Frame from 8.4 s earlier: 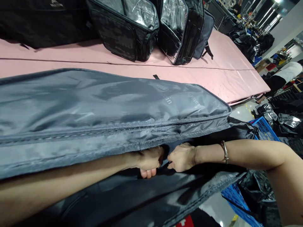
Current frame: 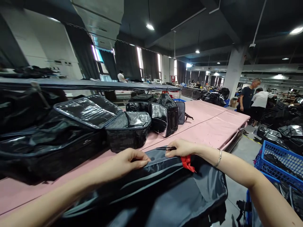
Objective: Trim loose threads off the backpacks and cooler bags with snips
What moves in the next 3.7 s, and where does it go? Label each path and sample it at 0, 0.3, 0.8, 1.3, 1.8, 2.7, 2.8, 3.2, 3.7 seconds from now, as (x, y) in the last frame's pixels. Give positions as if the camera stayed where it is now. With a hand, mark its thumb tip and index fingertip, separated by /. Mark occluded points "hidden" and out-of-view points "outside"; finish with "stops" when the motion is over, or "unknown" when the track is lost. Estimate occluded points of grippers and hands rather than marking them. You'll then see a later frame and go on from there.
large black bag with gray lining: (154, 188) (152, 190) (149, 192) (148, 196) (149, 196) (150, 195) (150, 195) (142, 196) (141, 198)
small black thread snips: (169, 149) (164, 151) (150, 162) (151, 165) (150, 167) (163, 179) (164, 180) (172, 187) (159, 181)
left hand: (151, 163)/(146, 171) (145, 167)/(147, 171) (146, 168)/(145, 173) (147, 170)/(138, 178) (141, 172)/(137, 173) (142, 173)/(146, 176) (141, 175)/(145, 175) (130, 180)/(141, 178) (125, 194)/(147, 188)
right hand: (166, 158)/(168, 158) (160, 159)/(163, 152) (157, 158)/(159, 158) (153, 168)/(150, 162) (154, 166)/(151, 163) (163, 162)/(164, 160) (164, 162)/(165, 159) (172, 196)/(171, 180) (159, 191)/(162, 181)

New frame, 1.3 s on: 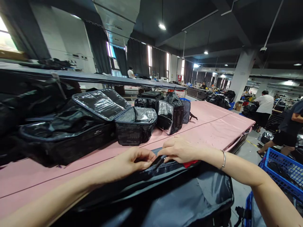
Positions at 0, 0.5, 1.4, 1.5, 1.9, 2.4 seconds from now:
large black bag with gray lining: (156, 189) (157, 190) (158, 189) (158, 189) (152, 188) (150, 190)
small black thread snips: (159, 160) (158, 162) (171, 174) (173, 176) (181, 184) (167, 177)
left hand: (158, 164)/(149, 171) (151, 165)/(147, 166) (152, 167)/(155, 170) (151, 168)/(155, 169) (142, 172)/(151, 171) (136, 184)/(156, 181)
right hand: (162, 163)/(159, 157) (162, 161)/(160, 158) (171, 159)/(172, 157) (172, 158)/(172, 156) (180, 192)/(179, 176) (166, 185)/(170, 177)

